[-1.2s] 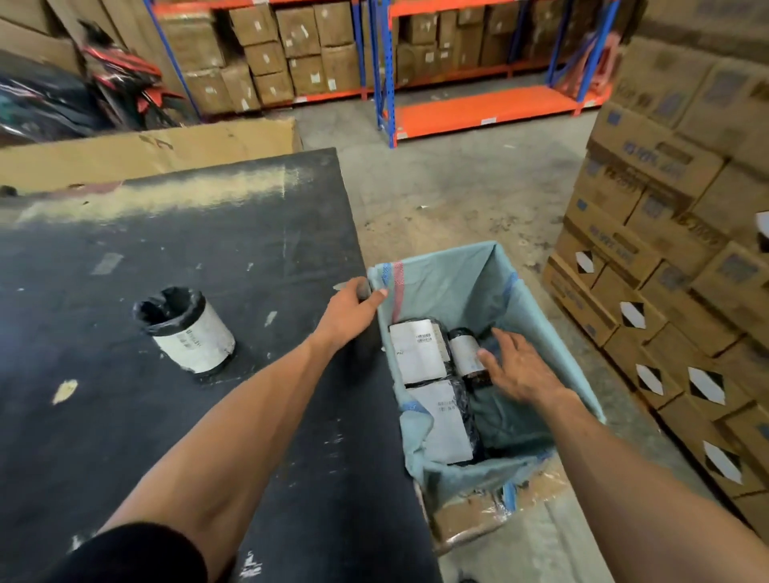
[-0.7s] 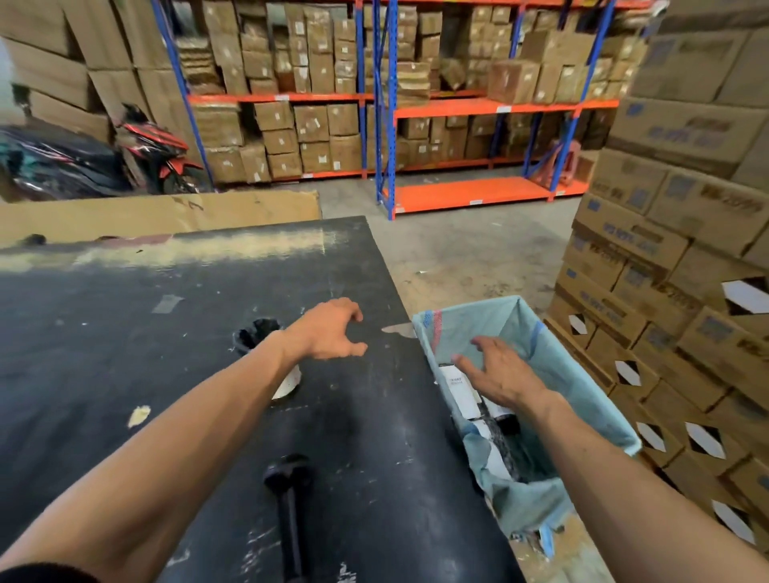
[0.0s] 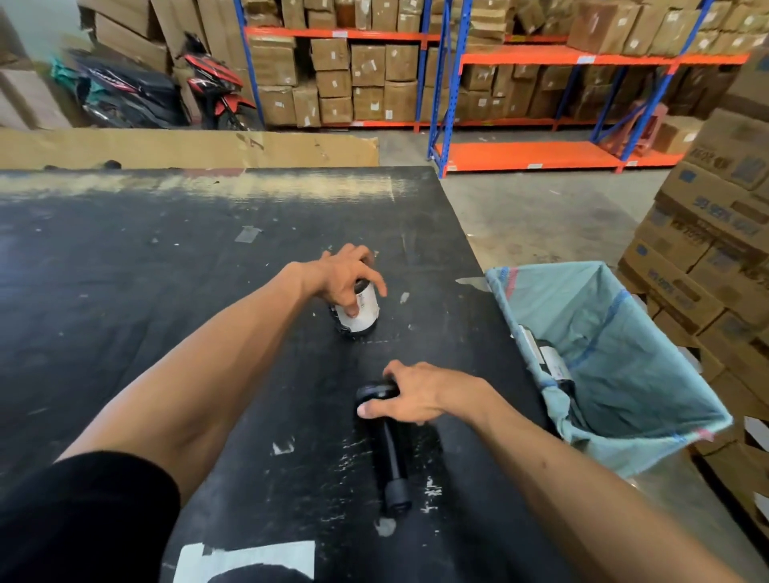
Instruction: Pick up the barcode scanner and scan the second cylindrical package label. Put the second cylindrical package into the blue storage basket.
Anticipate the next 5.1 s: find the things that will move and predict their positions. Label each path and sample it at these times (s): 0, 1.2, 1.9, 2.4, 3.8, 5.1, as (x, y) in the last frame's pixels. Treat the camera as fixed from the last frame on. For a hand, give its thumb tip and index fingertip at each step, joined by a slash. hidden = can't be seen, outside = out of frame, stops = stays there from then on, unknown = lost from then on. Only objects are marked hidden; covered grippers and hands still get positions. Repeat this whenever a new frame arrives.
black cylindrical package with white label: (356, 308) (327, 301) (342, 297) (342, 297) (439, 258) (569, 404)
black handheld barcode scanner: (384, 440) (384, 337) (401, 330) (402, 336) (385, 403) (385, 403)
left hand: (353, 313)/(384, 293) (331, 319)/(323, 284) (344, 311)/(337, 280) (347, 309)/(340, 279) (447, 288)/(417, 242) (525, 316)/(500, 287)
right hand: (358, 408)/(388, 375) (356, 284)/(365, 277) (370, 275)/(385, 260) (369, 283)/(385, 266) (452, 252)/(472, 253) (564, 390)/(594, 385)

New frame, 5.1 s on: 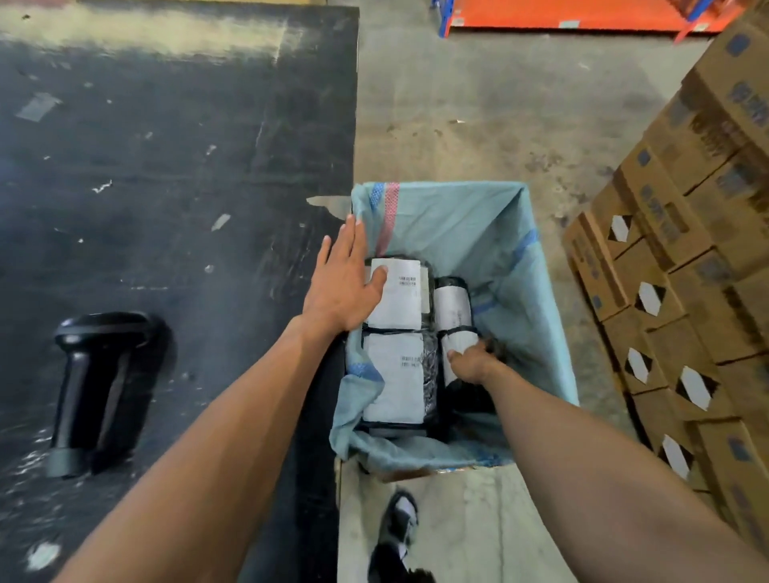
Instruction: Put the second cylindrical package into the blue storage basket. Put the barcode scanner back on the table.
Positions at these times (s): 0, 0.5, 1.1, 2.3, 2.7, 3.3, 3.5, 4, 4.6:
black cylindrical package with white label: (460, 359) (454, 366) (454, 370) hidden (400, 399) (400, 399) (400, 399) (400, 399) hidden
black handheld barcode scanner: (90, 382) (90, 382) (90, 382) (90, 382) (90, 382) (100, 394) (84, 399) (236, 324) (276, 313)
left hand: (381, 264)/(355, 217) (380, 267)/(358, 223) (381, 271)/(359, 225) (173, 253)/(165, 241) (45, 336)/(48, 325) (85, 358)/(73, 316) (82, 357)/(70, 314) (85, 354)/(70, 311) (89, 356)/(74, 313)
right hand: (452, 347)/(495, 341) (440, 366)/(476, 348) (441, 351)/(477, 342) (298, 297)/(355, 263) (64, 342)/(160, 293) (55, 328)/(140, 311) (28, 331)/(127, 311) (208, 259)/(272, 261) (252, 242)/(308, 251)

